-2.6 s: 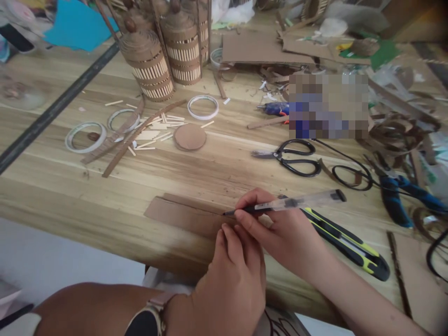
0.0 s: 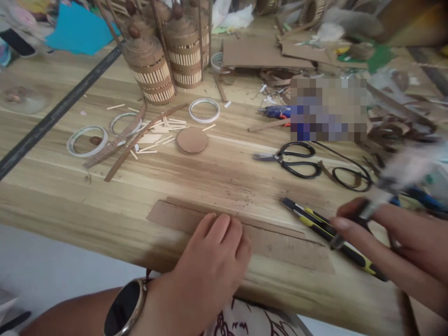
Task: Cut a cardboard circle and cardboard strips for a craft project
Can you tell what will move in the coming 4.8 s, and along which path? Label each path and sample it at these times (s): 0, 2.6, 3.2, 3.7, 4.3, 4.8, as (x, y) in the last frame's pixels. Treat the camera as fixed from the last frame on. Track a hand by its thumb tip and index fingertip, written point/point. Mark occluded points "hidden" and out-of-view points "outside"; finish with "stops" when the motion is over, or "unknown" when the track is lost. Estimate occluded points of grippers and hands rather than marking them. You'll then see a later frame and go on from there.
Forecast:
black and clear pen: (374, 201) (277, 179) stops
yellow and black utility knife: (329, 234) (343, 287) (287, 216) (258, 215) (251, 214) (248, 213)
cardboard strip with a rounded corner: (245, 221) (245, 221) (231, 218) (226, 217) stops
left hand: (240, 249)/(241, 237) outside (223, 218)/(227, 197) (230, 190)/(234, 165) stops
right hand: (337, 222)/(344, 234) (320, 259)/(293, 227) (274, 217)/(271, 219) (258, 219)/(261, 223) (289, 232)/(265, 229) (292, 235)/(259, 226)

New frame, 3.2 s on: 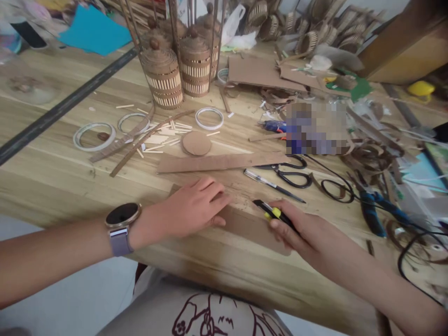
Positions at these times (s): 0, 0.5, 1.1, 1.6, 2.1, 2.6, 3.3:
yellow and black utility knife: (281, 219) (254, 219) (248, 217) (245, 216) (247, 216) (250, 219) (263, 226)
left hand: (222, 219)/(227, 199) (230, 193)/(235, 170) stops
right hand: (270, 219)/(266, 222) (254, 222)/(257, 225) (282, 234)/(261, 231) (285, 237)/(255, 228) (296, 243)/(264, 237) (294, 238)/(264, 235) (304, 242)/(275, 240)

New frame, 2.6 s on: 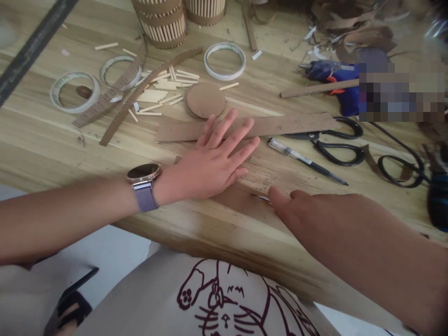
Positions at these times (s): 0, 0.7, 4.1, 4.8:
yellow and black utility knife: (269, 201) (283, 208) hidden (269, 202)
right hand: (327, 229)/(285, 220) (338, 232)/(297, 226) unknown

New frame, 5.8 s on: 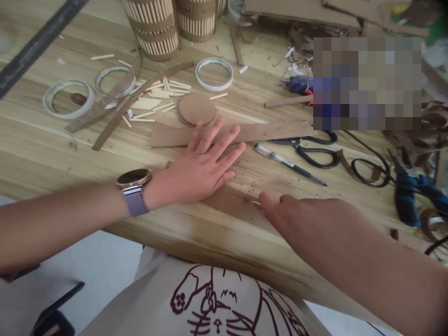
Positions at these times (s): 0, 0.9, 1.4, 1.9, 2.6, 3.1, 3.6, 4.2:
yellow and black utility knife: (277, 212) (311, 230) (323, 233) (333, 237) (256, 203) (260, 204) (254, 201) (246, 197)
left hand: (230, 172)/(243, 147) (225, 171)/(244, 147) (226, 171)/(244, 147) (226, 171)/(246, 147) (231, 171)/(244, 149) (230, 171)/(244, 147) (231, 173)/(246, 149) (226, 158)/(240, 134)

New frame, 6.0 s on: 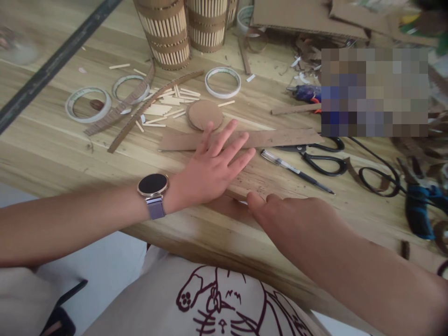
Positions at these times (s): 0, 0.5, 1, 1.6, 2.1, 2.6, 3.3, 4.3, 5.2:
yellow and black utility knife: hidden (264, 212) (300, 224) (247, 202) (246, 201) (324, 238) (335, 251) (289, 227) (273, 221)
cardboard strip with a rounded corner: (236, 208) (236, 208) (236, 208) (236, 208) (236, 208) (236, 208) (263, 167) (232, 199) (234, 201)
left hand: (231, 164)/(252, 154) (230, 163)/(251, 154) (230, 165)/(252, 155) (227, 166)/(250, 152) (229, 166)/(249, 152) (230, 166)/(249, 154) (284, 256)/(269, 223) (257, 186)/(269, 169) (258, 187)/(266, 160)

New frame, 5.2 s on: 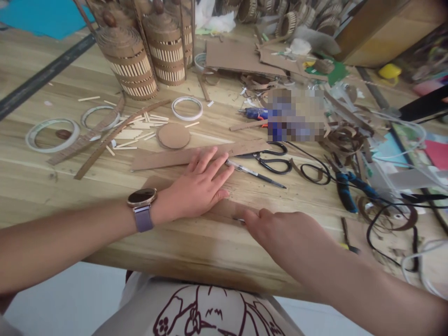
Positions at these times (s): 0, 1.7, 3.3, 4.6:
yellow and black utility knife: (244, 221) (293, 235) (300, 237) hidden
right hand: (283, 233)/(254, 226) (297, 232)/(302, 237) (302, 236)/(293, 231) unknown

